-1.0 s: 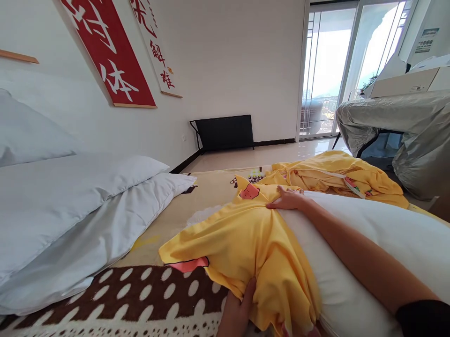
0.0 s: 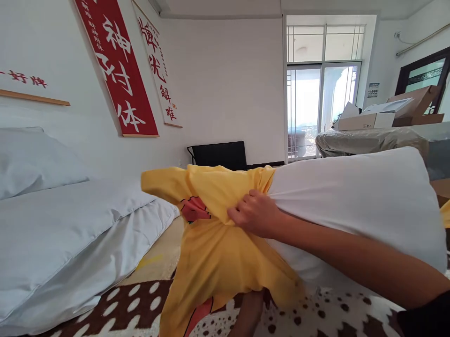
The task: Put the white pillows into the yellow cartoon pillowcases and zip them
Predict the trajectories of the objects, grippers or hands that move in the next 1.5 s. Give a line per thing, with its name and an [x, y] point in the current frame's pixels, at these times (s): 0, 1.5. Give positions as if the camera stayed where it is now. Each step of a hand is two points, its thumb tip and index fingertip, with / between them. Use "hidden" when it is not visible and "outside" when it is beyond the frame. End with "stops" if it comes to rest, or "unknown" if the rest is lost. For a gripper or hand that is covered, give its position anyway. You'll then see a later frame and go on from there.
yellow cartoon pillowcase: [218, 239] [227, 240]
white pillow: [337, 211] [305, 237]
left hand: [265, 272]/[272, 292] [184, 225]/[183, 222]
right hand: [241, 209]/[241, 214] [207, 215]/[215, 200]

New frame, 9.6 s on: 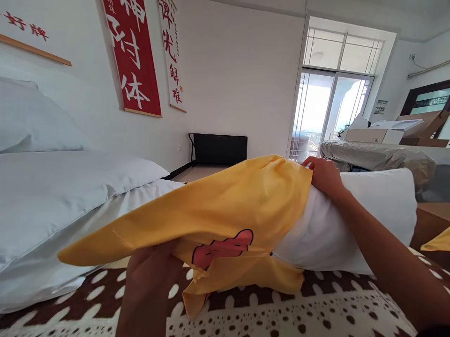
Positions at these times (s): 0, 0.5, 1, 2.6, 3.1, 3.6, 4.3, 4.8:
yellow cartoon pillowcase: [229, 215] [201, 225] [198, 221] [219, 225] [245, 224] [243, 238] stops
white pillow: [327, 225] [310, 239] [314, 232] [357, 238] [372, 240] [359, 252] [360, 252] [366, 251]
right hand: [308, 173]/[304, 168] [308, 179]/[300, 181] [296, 190]/[288, 182] [282, 227]/[273, 229] [288, 252]/[292, 243] [276, 181]/[270, 182] [285, 190]/[308, 191] [309, 179]/[322, 190]

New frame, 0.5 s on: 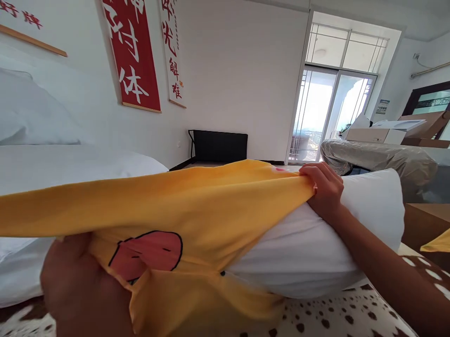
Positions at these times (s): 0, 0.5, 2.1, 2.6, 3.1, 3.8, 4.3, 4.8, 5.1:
yellow cartoon pillowcase: [197, 223] [194, 219] [216, 223] [243, 223] [240, 237] [238, 235] [238, 235] [239, 231] [235, 231]
white pillow: [309, 239] [313, 231] [357, 238] [373, 241] [360, 253] [361, 252] [367, 252] [362, 253] [356, 251]
right hand: [309, 177]/[301, 179] [296, 188]/[288, 180] [281, 226]/[271, 228] [287, 252]/[291, 242] [276, 179]/[269, 180] [285, 188]/[309, 189] [310, 177]/[323, 189] [337, 186]/[333, 190] [336, 185]/[336, 193]

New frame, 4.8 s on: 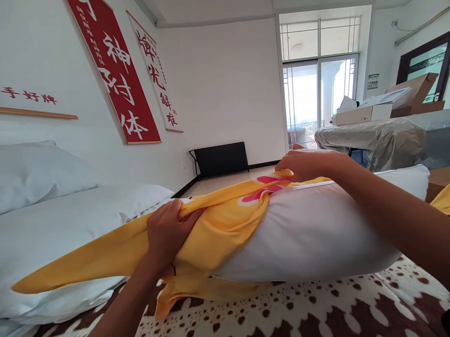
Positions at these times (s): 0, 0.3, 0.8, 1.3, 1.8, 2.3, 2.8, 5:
yellow cartoon pillowcase: [204, 232] [203, 233] [205, 228] [205, 229] [201, 225] [203, 227] [203, 226] [244, 231]
white pillow: [306, 232] [303, 232] [309, 230] [307, 230] [316, 227] [313, 226] [316, 229] [276, 277]
left hand: [201, 206]/[177, 221] [202, 208]/[177, 222] [206, 197]/[180, 208] [204, 198]/[190, 191] [252, 222]/[258, 204] [262, 210]/[268, 211] [263, 206]/[266, 206] [214, 237]/[208, 239]
right hand: [288, 180]/[287, 184] [293, 179]/[293, 186] [288, 177]/[293, 183] [296, 176]/[304, 179] [308, 182]/[316, 189] [309, 165]/[308, 169] [316, 223]/[296, 183] [296, 239]/[298, 236]

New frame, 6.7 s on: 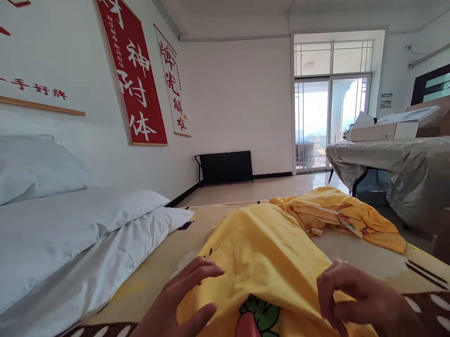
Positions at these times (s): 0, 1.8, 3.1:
yellow cartoon pillowcase: [260, 267] [251, 268] [256, 273]
right hand: [324, 311]/[323, 317] [299, 258]/[305, 268] [313, 262]/[323, 279]

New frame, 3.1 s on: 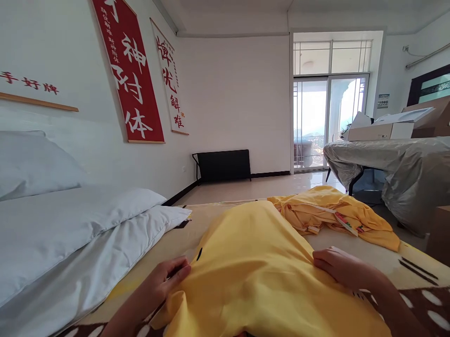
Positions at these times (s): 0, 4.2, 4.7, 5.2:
yellow cartoon pillowcase: [253, 271] [245, 237] stops
left hand: [201, 268]/[187, 283] [200, 248]/[196, 246] [197, 262]/[194, 270] [193, 249]/[189, 253]
right hand: [309, 260]/[318, 276] [299, 239]/[297, 230] [304, 242]/[298, 234] [305, 237]/[300, 236]

